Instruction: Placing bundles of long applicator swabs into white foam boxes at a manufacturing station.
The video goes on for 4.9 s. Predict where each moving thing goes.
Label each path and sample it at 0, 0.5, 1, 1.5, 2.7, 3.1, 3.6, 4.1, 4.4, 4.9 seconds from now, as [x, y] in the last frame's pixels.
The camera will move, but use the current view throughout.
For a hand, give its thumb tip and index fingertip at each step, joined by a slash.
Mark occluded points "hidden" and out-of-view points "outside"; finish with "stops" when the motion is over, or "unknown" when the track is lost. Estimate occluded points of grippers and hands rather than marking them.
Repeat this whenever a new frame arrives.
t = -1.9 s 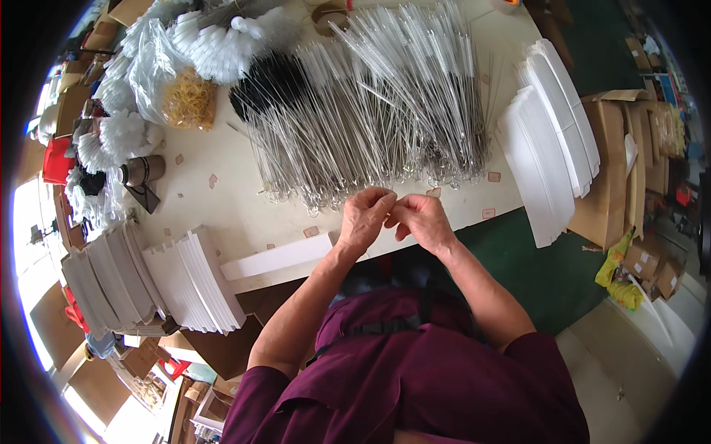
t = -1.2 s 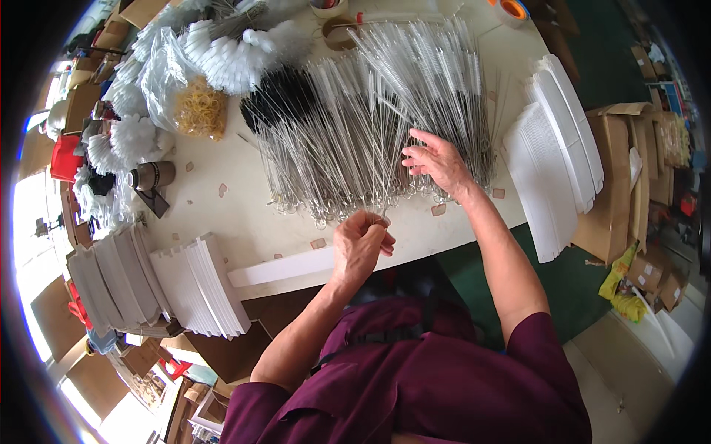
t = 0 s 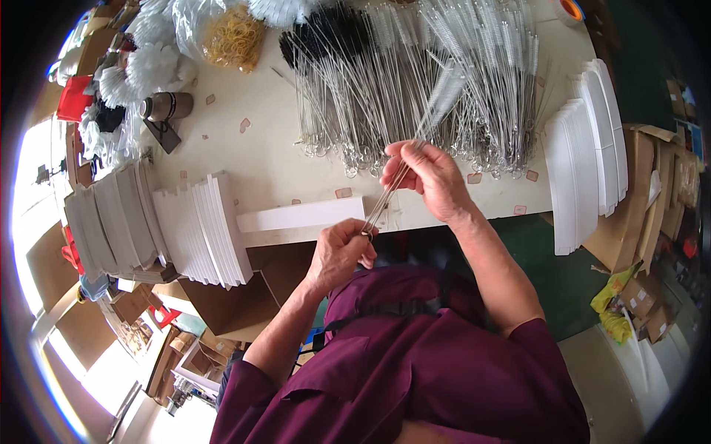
bundle of white-bristled wire brushes: [411, 155] [443, 165] [451, 168] [455, 169] [467, 162] [462, 162] [439, 176] [404, 128] [378, 136] [382, 138]
left hand: [364, 241]/[375, 237] [347, 206]/[365, 209] [351, 209]/[367, 225] [382, 221]/[389, 242] [402, 233]/[412, 244] [352, 173]/[352, 173] [338, 148]/[338, 152] [347, 155]/[349, 158] [349, 154]/[350, 158] [354, 163]/[355, 150]
right hand: [410, 145]/[389, 151] [461, 150]/[437, 145] [467, 155]/[441, 149] [468, 150]/[440, 148] [478, 153]/[446, 151] [462, 166]/[439, 176] [436, 182]/[422, 195] [396, 131]/[387, 149] [365, 150]/[367, 163] [366, 158]/[370, 165]

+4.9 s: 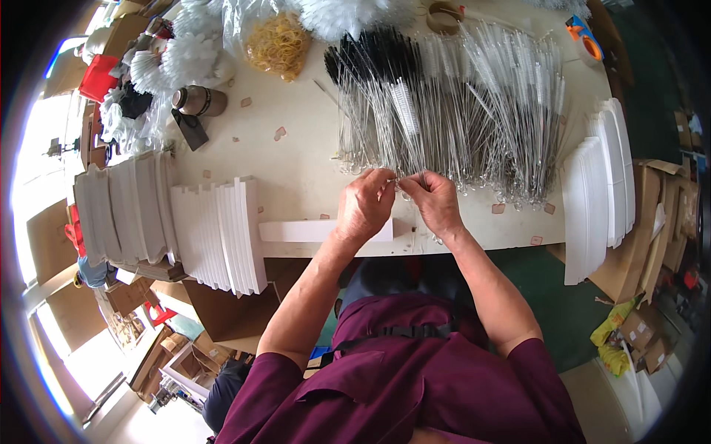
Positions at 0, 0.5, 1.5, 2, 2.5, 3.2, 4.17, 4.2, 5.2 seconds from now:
bundle of white-bristled wire brushes: [418, 163] [415, 163] [419, 162] [427, 153] [408, 121] [403, 118] [424, 120] [421, 124] [422, 182]
bundle of black-bristled wire brushes: hidden hidden [385, 124] [384, 124] [371, 116] [305, 208] [413, 203] [420, 206] [417, 184]
left hand: [389, 184]/[392, 172] [389, 191]/[392, 181] [393, 187]/[396, 189] [383, 197]/[385, 191] [361, 170]/[364, 165] [271, 163]/[274, 156] [333, 169]/[325, 174] [333, 165]/[326, 174] [368, 104]/[366, 108]
right hand: [401, 181]/[403, 188] [401, 181]/[401, 192] [404, 183]/[401, 195] [419, 164]/[408, 178] [399, 120]/[382, 127] [393, 130]/[378, 139] [424, 142]/[402, 152] [424, 147]/[402, 156] [438, 211]/[415, 223]

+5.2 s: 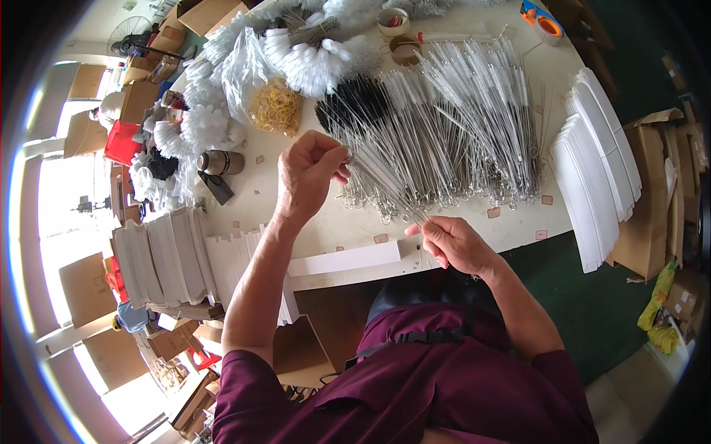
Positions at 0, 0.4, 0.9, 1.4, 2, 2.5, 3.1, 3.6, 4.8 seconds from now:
bundle of white-bristled wire brushes: [402, 202] [412, 206] [445, 217] [465, 233] [437, 260] [430, 263] [427, 254] hidden [437, 241]
bundle of black-bristled wire brushes: [398, 204] [410, 207] [444, 219] [464, 235] [436, 261] [429, 265] [426, 257] hidden [441, 254]
long white cardboard box: [342, 261] [342, 261] [342, 261] [345, 257] [312, 206] [316, 203] [348, 212] [372, 235] [373, 271]
left hand: [342, 148]/[342, 152] [359, 161]/[356, 160] [378, 248]/[367, 210] [356, 269]/[355, 245] [292, 172]/[299, 165] [283, 171]/[296, 163] [321, 181]/[337, 176] [397, 273]/[389, 267] [409, 269]/[402, 249]
right hand: [423, 224]/[409, 239] [434, 225]/[421, 244] [459, 235]/[455, 261] [474, 241]/[470, 269] [453, 266]/[456, 293] [449, 272]/[458, 296] [432, 255]/[435, 270] [433, 242]/[446, 254] [466, 224]/[452, 229]

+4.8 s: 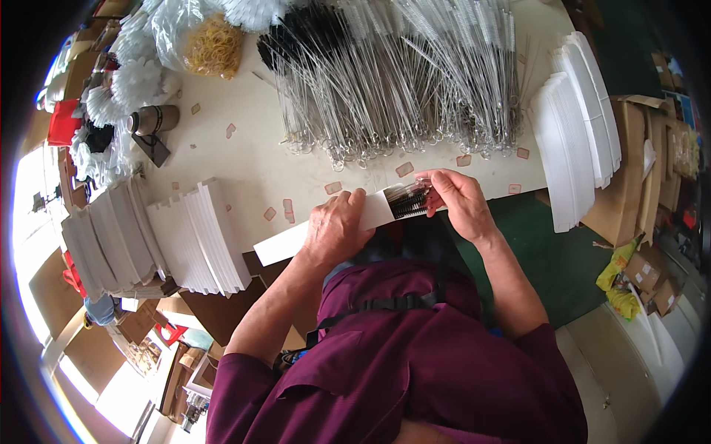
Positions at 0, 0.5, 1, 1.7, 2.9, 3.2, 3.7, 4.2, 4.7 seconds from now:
long white cardboard box: [325, 228] [330, 230] [334, 233] [353, 235] [371, 253] [371, 253] [371, 255] [369, 256] [362, 250]
left hand: [367, 223]/[358, 200] [369, 229]/[363, 201] [376, 230]/[366, 208] [394, 243]/[377, 194] [405, 245]/[399, 211] [406, 243]/[389, 205] [405, 242]/[387, 214] [402, 243]/[384, 217] [389, 239]/[374, 212]
right hand: [435, 173]/[418, 178] [425, 186]/[424, 188] [402, 197]/[412, 192] [412, 218]/[398, 206] [412, 221]/[409, 216] [407, 225]/[404, 224] [404, 219]/[405, 225] [401, 224]/[403, 228] [383, 237]/[385, 207]

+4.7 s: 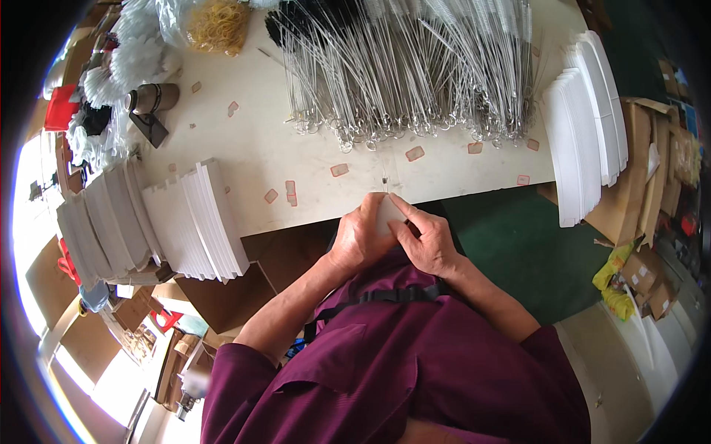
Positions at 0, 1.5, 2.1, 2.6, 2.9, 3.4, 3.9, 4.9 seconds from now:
flat white cardboard box blank: hidden hidden [556, 155] [555, 152] [560, 154] [445, 152] [396, 172] [366, 181]
left hand: [397, 226]/[382, 197] [248, 199]/[236, 191] [324, 192]/[313, 199] [324, 191]/[315, 201] [326, 189]/[317, 200] [427, 208]/[445, 160] [398, 194]/[411, 149] [398, 193]/[402, 150]
right hand: [392, 223]/[395, 192] [402, 176]/[402, 179] [551, 195]/[573, 177] [554, 193]/[573, 176] [560, 195]/[581, 178] [488, 200]/[500, 159] [478, 176]/[479, 168] [446, 187]/[461, 157]

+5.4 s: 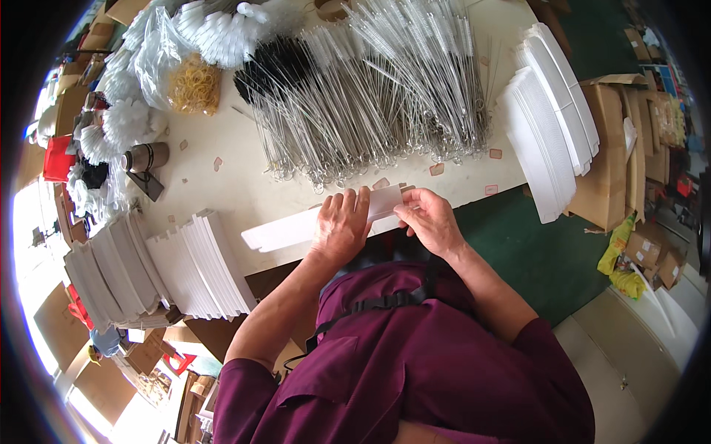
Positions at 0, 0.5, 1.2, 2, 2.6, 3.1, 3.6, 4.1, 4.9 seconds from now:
flat white cardboard box blank: [330, 220] [334, 222] [358, 225] [373, 233] [384, 249] [386, 258] [382, 259] [383, 254] [369, 245]
left hand: [367, 224]/[363, 189] [368, 229]/[366, 199] [361, 245]/[354, 210] [369, 253]/[360, 230] [375, 261]/[371, 260] [378, 265]/[374, 269] [363, 268]/[348, 272] [335, 275]/[328, 279] [393, 254]/[388, 248]
right hand: [396, 208]/[400, 199] [401, 201]/[394, 212] [399, 230]/[396, 199] [395, 242]/[399, 221] [388, 233]/[410, 232] [373, 239]/[392, 246] [382, 228]/[402, 235] [411, 212]/[430, 222] [399, 199]/[420, 205]

